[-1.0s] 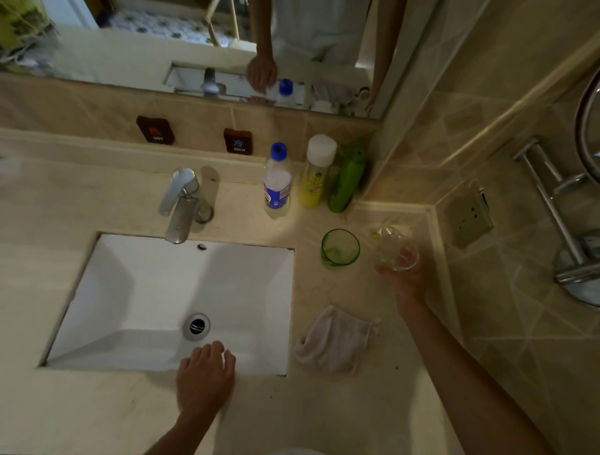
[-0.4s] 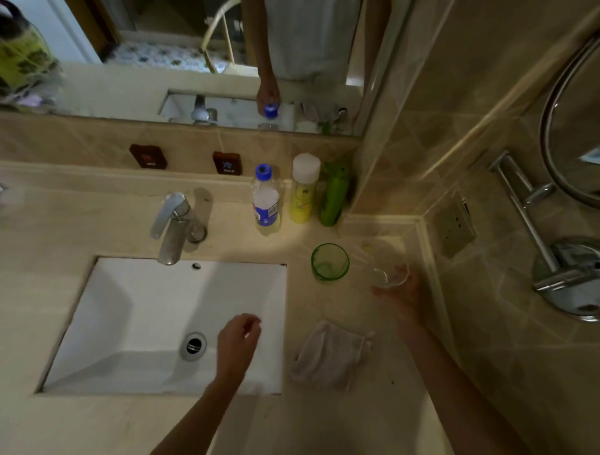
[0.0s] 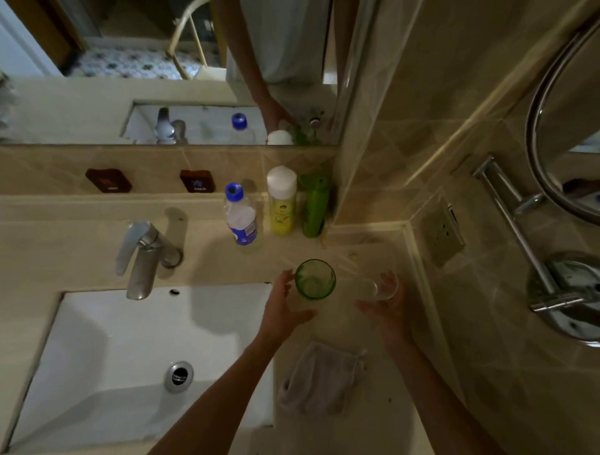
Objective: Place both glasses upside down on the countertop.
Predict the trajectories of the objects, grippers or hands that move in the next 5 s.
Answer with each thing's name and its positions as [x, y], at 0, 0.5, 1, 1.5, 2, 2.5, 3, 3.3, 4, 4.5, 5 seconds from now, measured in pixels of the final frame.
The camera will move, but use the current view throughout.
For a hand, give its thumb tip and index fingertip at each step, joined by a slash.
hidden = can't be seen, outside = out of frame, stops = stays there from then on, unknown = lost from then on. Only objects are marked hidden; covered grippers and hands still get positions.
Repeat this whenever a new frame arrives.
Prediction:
green drinking glass: [315, 280] [315, 279] [293, 275] [176, 376] outside outside outside outside outside outside outside
clear drinking glass: [377, 283] [376, 286] [382, 269] [315, 336] [115, 419] outside outside outside [20, 247] [31, 246] [27, 244]
left hand: [317, 317]/[291, 274] [329, 305]/[303, 265] [313, 297]/[282, 265] [211, 413]/[174, 351] outside outside outside outside outside outside outside
right hand: [358, 306]/[386, 276] [357, 302]/[385, 276] [367, 296]/[383, 270] [291, 385]/[313, 315] outside/[118, 388] outside outside outside outside/[28, 231] [8, 267]/[41, 229] [21, 272]/[31, 224]

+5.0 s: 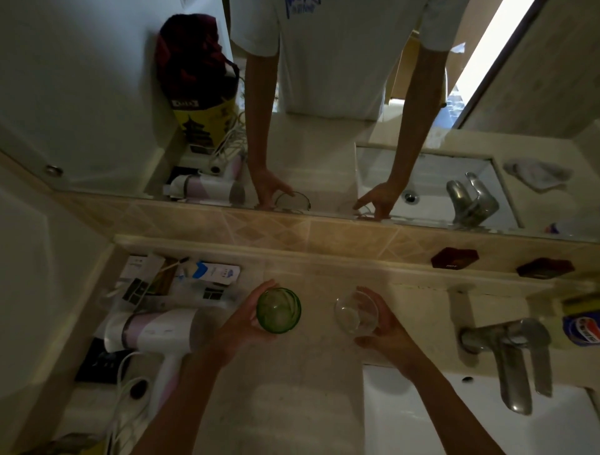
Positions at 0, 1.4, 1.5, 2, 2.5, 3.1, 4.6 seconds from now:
green drinking glass: [278, 311] [288, 310] [289, 310] stops
clear drinking glass: [355, 314] [364, 322] [364, 322] [362, 320] [360, 319] [384, 320] [411, 323]
left hand: [275, 344]/[278, 290] [289, 340]/[274, 290] [290, 338]/[282, 294] [304, 341]/[272, 296] [306, 344]/[271, 301] [310, 342]/[276, 299] [310, 342]/[277, 301]
right hand: [356, 347]/[358, 292] [356, 352]/[377, 300] [354, 351]/[372, 302] [344, 351]/[378, 303] [339, 337]/[372, 308] [361, 342]/[394, 307] [384, 341]/[421, 312]

